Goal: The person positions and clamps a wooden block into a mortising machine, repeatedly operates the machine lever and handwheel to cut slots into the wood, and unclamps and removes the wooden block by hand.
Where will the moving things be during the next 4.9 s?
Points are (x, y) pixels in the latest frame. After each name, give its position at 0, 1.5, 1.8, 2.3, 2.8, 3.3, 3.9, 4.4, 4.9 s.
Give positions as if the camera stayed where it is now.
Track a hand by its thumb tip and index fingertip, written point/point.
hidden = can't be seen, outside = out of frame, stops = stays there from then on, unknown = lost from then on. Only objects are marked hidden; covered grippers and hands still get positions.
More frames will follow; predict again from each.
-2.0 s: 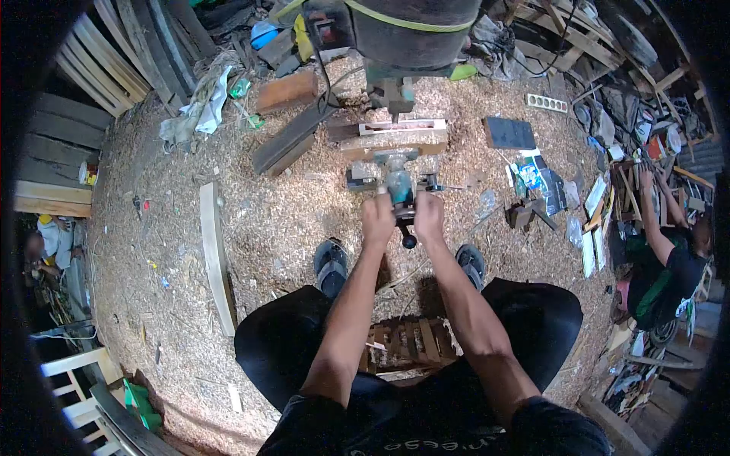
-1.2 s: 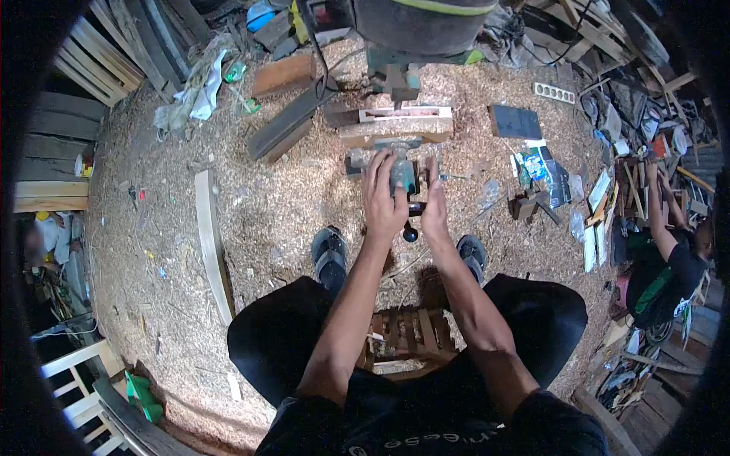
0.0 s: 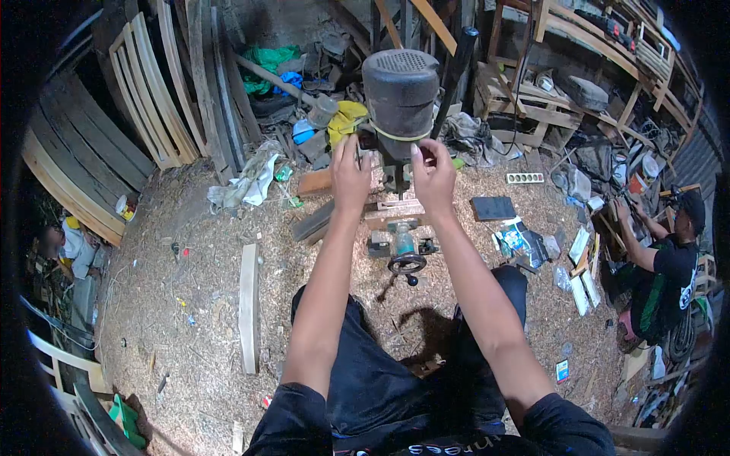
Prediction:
long teal lever with black grip: (454, 78) (462, 160) (455, 159) (444, 199) (438, 205) (439, 206) (455, 159) (459, 153) (462, 155)
metal lever with black ball knob: (411, 278) (411, 278) (411, 278) (411, 278) (411, 278) (411, 278) (411, 278) (422, 278) (426, 275)
left hand: (366, 154)/(354, 138) (384, 152)/(380, 133) (379, 182)/(379, 164) (376, 226)/(374, 213) (401, 251)/(400, 239) (406, 258)/(405, 245) (400, 271)/(401, 264) (424, 280)/(420, 281) (443, 284)/(439, 281)
right hand: (416, 153)/(423, 145) (494, 121)/(479, 140) (448, 158)/(473, 156) (452, 244)/(459, 235) (442, 260)/(450, 245) (443, 259)/(451, 245) (455, 126)/(461, 145) (453, 120)/(458, 134) (465, 140)/(457, 137)

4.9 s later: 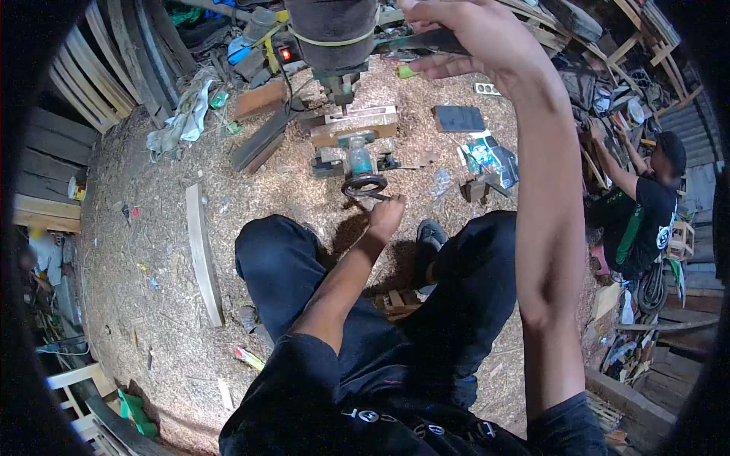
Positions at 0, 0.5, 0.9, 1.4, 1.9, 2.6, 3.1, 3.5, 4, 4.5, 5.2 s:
long teal lever with black grip: (416, 42) (410, 43) (394, 114) (390, 119) (398, 93) (390, 28) (390, 28) (390, 28) (390, 28) (390, 28) outside
left hand: (401, 208)/(396, 204) (360, 184)/(353, 180) (352, 189)/(350, 181) (358, 184)/(352, 182) (348, 189)/(345, 182) (356, 185)/(348, 166) (356, 195)/(350, 172) (354, 208)/(345, 178) (357, 211)/(349, 181) (340, 140)/(330, 112) outside
right hand: (421, 15)/(407, 15) (410, 42)/(433, 49) (397, 175)/(411, 180) (392, 183)/(399, 186) (426, 145)/(426, 125) (411, 129)/(419, 117) (396, 204)/(399, 202) (408, 205)/(406, 199) (408, 207)/(407, 204) (424, 122)/(433, 108) unknown

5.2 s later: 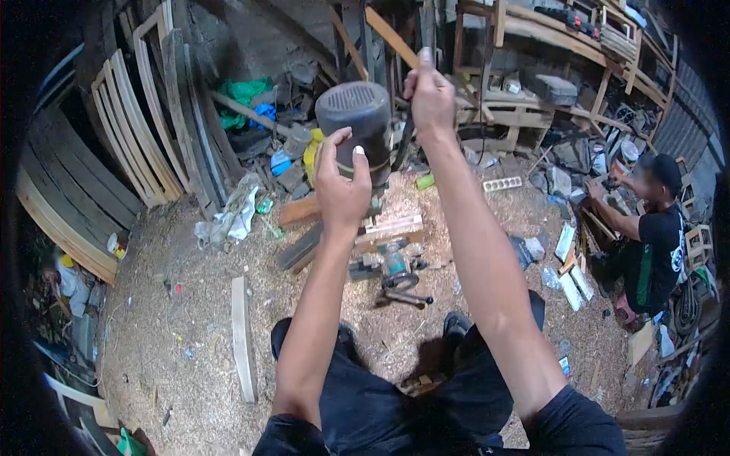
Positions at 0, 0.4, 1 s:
long teal lever with black grip: (409, 123) (415, 184) (414, 213)
left hand: (355, 150)/(346, 132) (350, 238)/(345, 225) (372, 267)/(369, 255)
right hand: (425, 53)/(407, 82) (411, 183)/(433, 187) (422, 257)/(430, 258)

